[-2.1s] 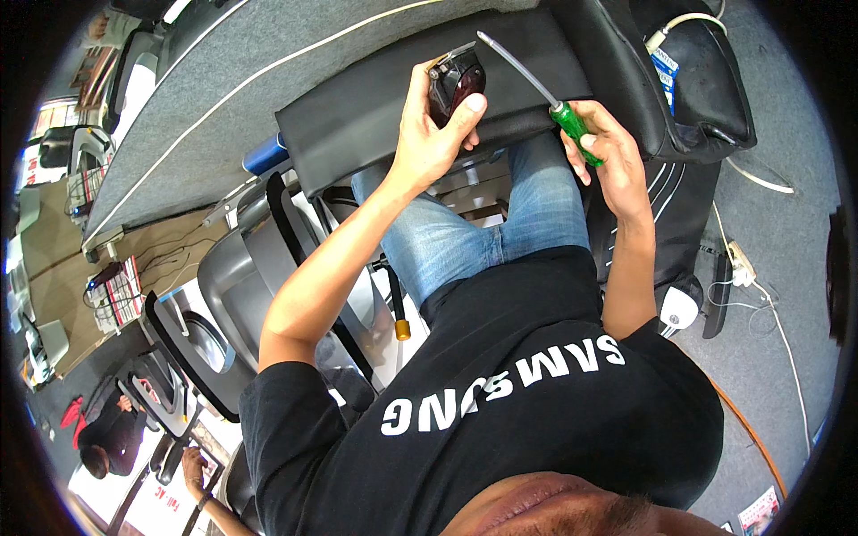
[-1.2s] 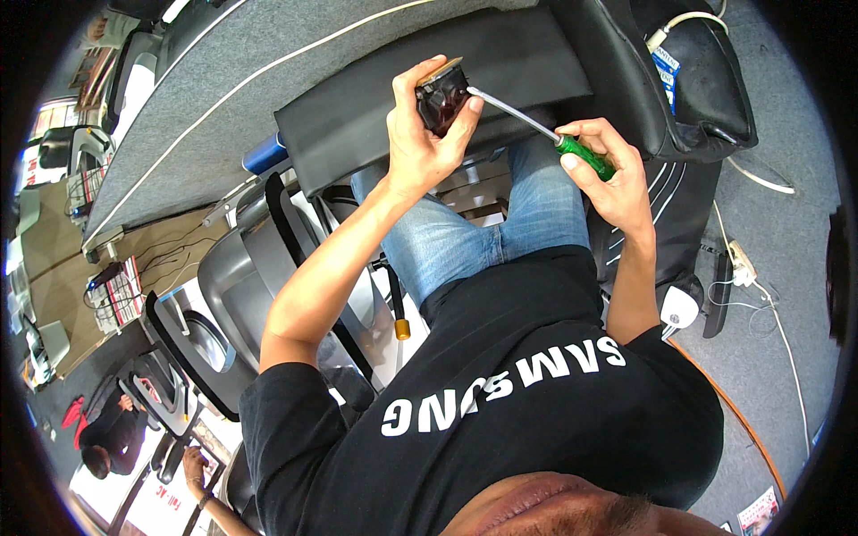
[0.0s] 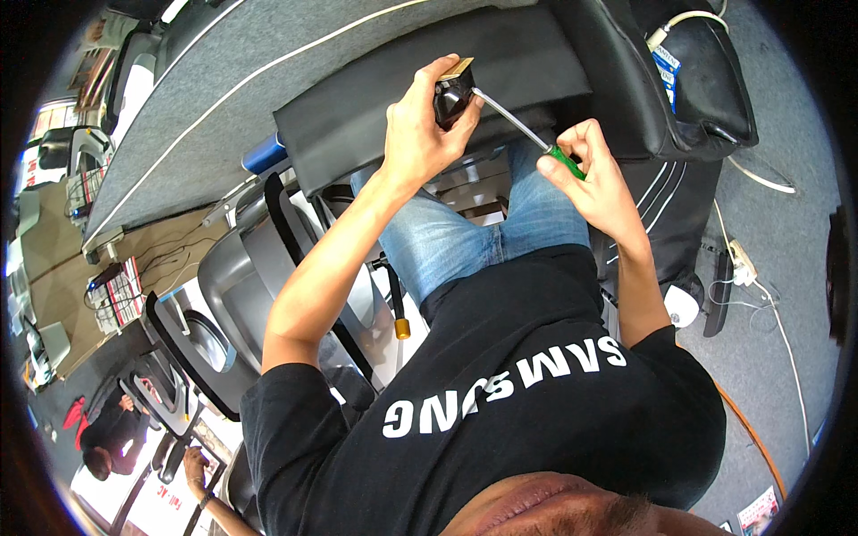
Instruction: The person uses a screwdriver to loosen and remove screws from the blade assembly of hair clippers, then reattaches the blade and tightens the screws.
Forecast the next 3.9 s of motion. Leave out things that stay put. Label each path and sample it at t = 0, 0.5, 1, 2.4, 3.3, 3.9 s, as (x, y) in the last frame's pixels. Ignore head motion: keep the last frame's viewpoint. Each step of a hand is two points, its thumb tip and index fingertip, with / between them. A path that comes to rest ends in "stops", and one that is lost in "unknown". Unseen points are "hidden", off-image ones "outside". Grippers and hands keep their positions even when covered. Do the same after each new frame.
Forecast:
dark burgundy hair clipper: (453, 96) (451, 97) (451, 96) (451, 96) (448, 90) (453, 119)
green-handled screwdriver: (542, 143) (541, 137) (542, 135) (542, 137) (537, 128) (528, 91)
left hand: (477, 101)/(448, 57) (478, 100)/(449, 58) (477, 99)/(447, 58) (478, 101)/(448, 59) (481, 97)/(450, 63) (431, 71)/(465, 73)
right hand: (542, 157)/(552, 156) (551, 148)/(558, 146) (549, 146)/(555, 148) (546, 154)/(562, 147) (547, 135)/(549, 149) (511, 114)/(512, 111)

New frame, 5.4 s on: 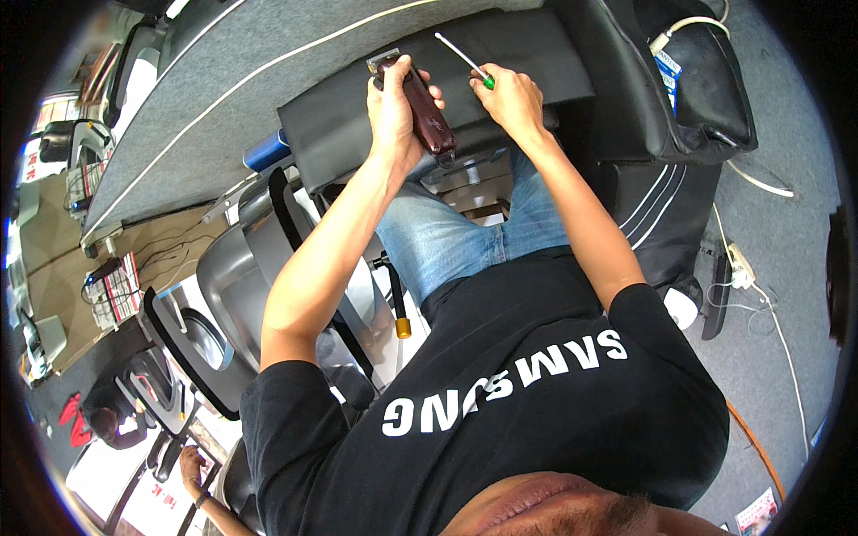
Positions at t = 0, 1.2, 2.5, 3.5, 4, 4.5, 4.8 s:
dark burgundy hair clipper: (420, 107) (435, 85) (437, 86) (442, 78) (454, 86) stops
green-handled screwdriver: (479, 71) (515, 105) (499, 91) (490, 64) (487, 61) stops
left hand: (402, 57)/(412, 70) (469, 81)/(438, 59) (445, 94)/(439, 58) (463, 89)/(449, 47) (473, 102)/(463, 60) (468, 100)/(457, 60) (475, 106)/(466, 69)
right hand: (474, 80)/(480, 74) (519, 119)/(507, 94) (485, 95)/(480, 99) (465, 78)/(465, 78) (477, 81)/(484, 76) stops

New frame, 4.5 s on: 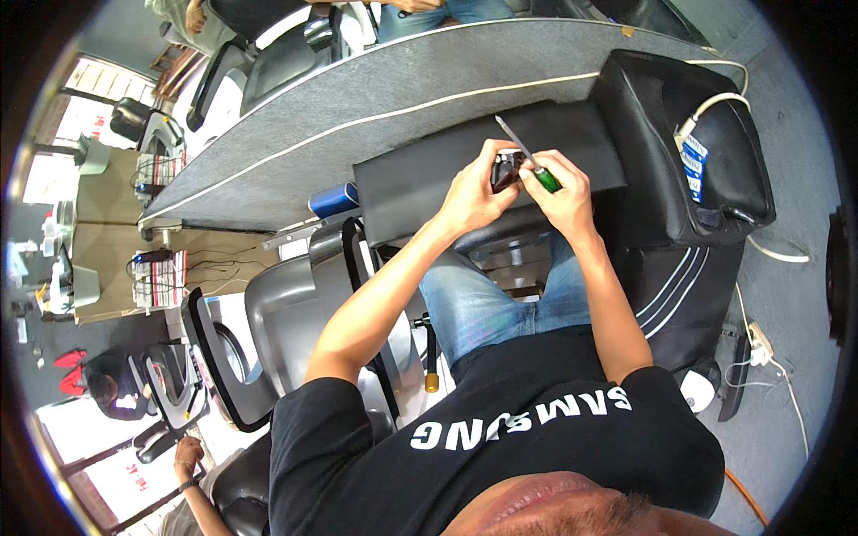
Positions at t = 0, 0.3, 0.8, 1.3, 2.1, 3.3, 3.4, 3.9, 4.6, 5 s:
dark burgundy hair clipper: (505, 170) (508, 174) (509, 179) (492, 160) (489, 162) (493, 168) (494, 168) (494, 169) (513, 170) (508, 173)
green-handled screwdriver: (530, 157) (531, 156) (525, 161) (543, 171) (545, 197) (549, 194) (548, 195) (550, 189) (534, 161) (537, 163)
left hand: (518, 186)/(512, 150) (524, 192)/(519, 159) (527, 199)/(521, 170) (516, 167)/(497, 139) (505, 165)/(493, 137) (507, 171)/(500, 141) (507, 171)/(501, 141) (511, 172)/(502, 143) (511, 164)/(509, 151) (501, 156)/(501, 146)
right hand: (527, 173)/(531, 166) (526, 172)/(533, 169) (527, 180)/(537, 172) (545, 188)/(541, 169) (551, 213)/(543, 183) (552, 213)/(556, 181) (552, 212)/(556, 182) (548, 201)/(556, 194) (508, 183)/(527, 168) (514, 179)/(529, 166)

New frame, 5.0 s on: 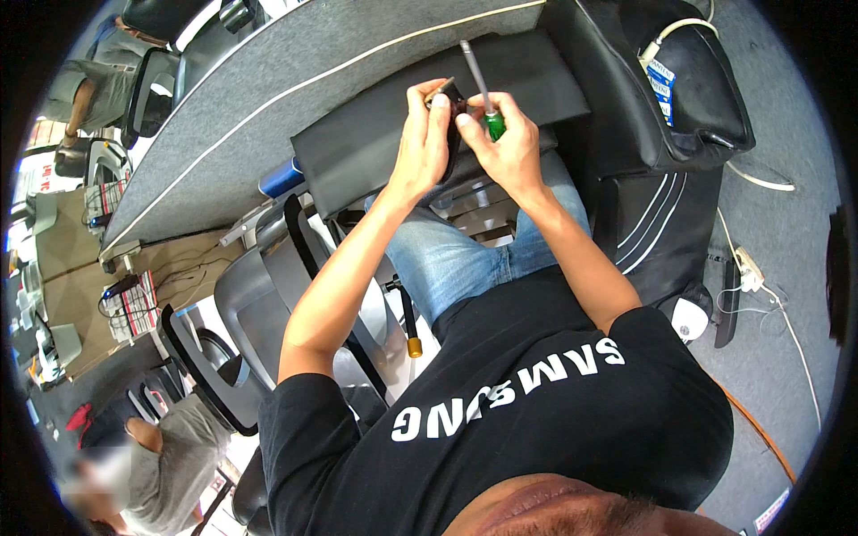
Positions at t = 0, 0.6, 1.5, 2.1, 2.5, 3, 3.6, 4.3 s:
dark burgundy hair clipper: (453, 114) (454, 133) (456, 119) (460, 123) (469, 130) (479, 133) (463, 125) (424, 141)
green-handled screwdriver: (485, 98) (502, 96) (498, 96) (485, 106) (492, 108) (518, 115) (507, 107) (483, 102)
left hand: (441, 97)/(441, 86) (473, 131)/(456, 104) (471, 123)/(458, 92) (476, 131)/(464, 105) (482, 144)/(468, 114) (482, 148)/(475, 105) (477, 134)/(462, 97) (421, 85)/(420, 94)
right hand: (461, 119)/(477, 103) (476, 112)/(466, 98) (477, 117)/(479, 108) (477, 123)/(484, 114) (487, 131)/(492, 126) (492, 131)/(492, 132) (484, 125)/(483, 124) (478, 106)/(481, 101)

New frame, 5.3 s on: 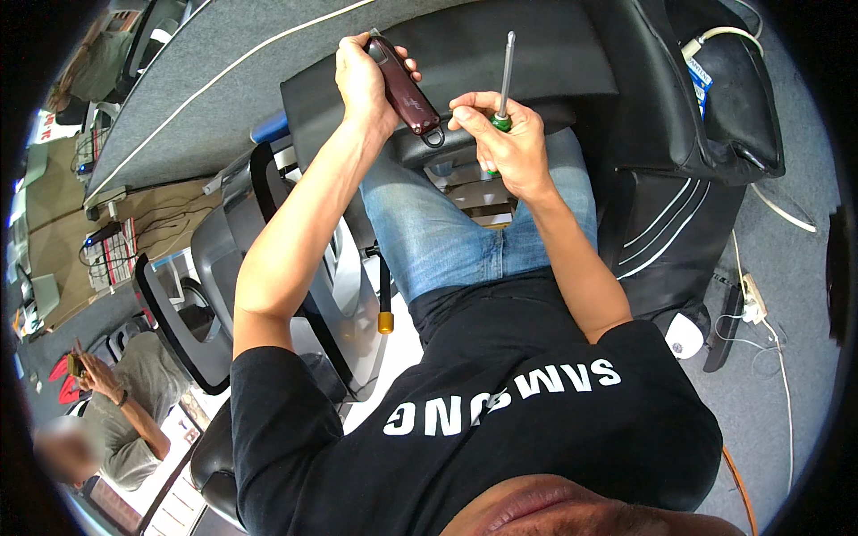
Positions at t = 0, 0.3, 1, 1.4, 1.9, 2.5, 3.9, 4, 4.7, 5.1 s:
dark burgundy hair clipper: (405, 90) (406, 90) (409, 91) (413, 90) (415, 88) (428, 68) (423, 72) (423, 72) (406, 56) (420, 68)
green-handled screwdriver: (503, 107) (489, 108) (483, 108) (467, 124) (474, 118) (485, 111) (489, 115) (487, 111) stops
left hand: (362, 37)/(385, 46) (363, 38)/(386, 47) (364, 39)/(380, 45) (369, 37)/(381, 41) (376, 34)/(382, 39) (426, 26)/(440, 54) (430, 28)/(417, 48) (430, 28)/(415, 47) (437, 38)/(404, 39) (428, 31)/(409, 40)
right hand: (460, 111)/(453, 106) (448, 119)/(442, 114) (444, 127)/(451, 124) (449, 131)/(460, 125) (448, 129)/(441, 130) (455, 117)/(450, 121) (456, 125)/(462, 118) (455, 124)/(461, 116) (448, 119)/(451, 123) (450, 119)/(455, 124)

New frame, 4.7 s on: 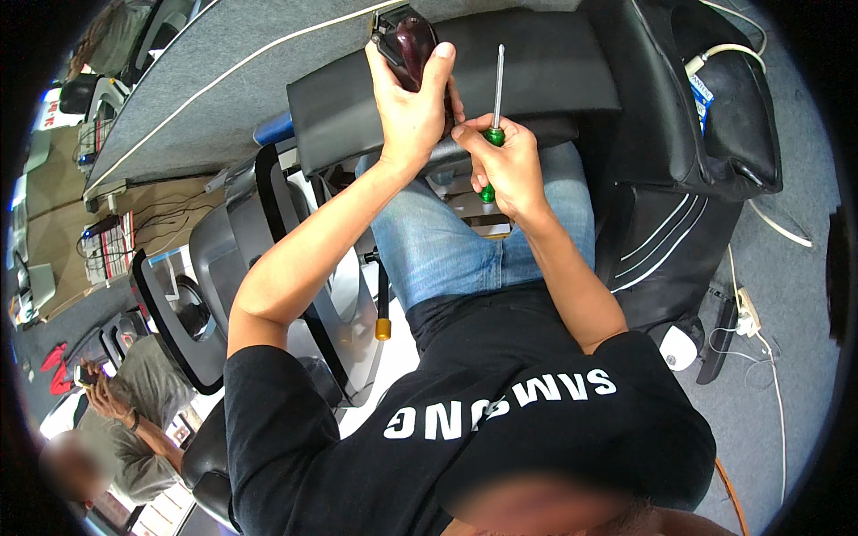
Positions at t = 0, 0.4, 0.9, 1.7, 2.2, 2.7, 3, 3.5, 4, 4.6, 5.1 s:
dark burgundy hair clipper: (418, 64) (431, 77) (431, 82) (431, 86) (432, 90) (428, 87) (427, 86) (427, 83) (425, 79) (428, 73) (430, 73)
green-handled screwdriver: (496, 121) (498, 120) (498, 113) (502, 117) (501, 117) (541, 116) (669, 378) (625, 351) (599, 162) (562, 124) (552, 139)
left hand: (450, 48)/(417, 47) (441, 41)/(421, 49) (439, 39)/(425, 56) (435, 41)/(426, 59) (432, 43)/(431, 64) (426, 41)/(422, 60) (425, 41)/(418, 62) (427, 38)/(417, 60) (423, 41)/(419, 55) (414, 32)/(430, 49) (422, 34)/(430, 57)
right hand: (455, 129)/(458, 133) (457, 129)/(461, 134) (457, 132)/(464, 133) (462, 127)/(465, 131) (462, 125)/(466, 130) (511, 117)/(516, 153) (615, 457)/(598, 452) (563, 465)/(531, 460) (611, 166)/(575, 151) (582, 153)/(566, 127) (581, 164)/(580, 142)

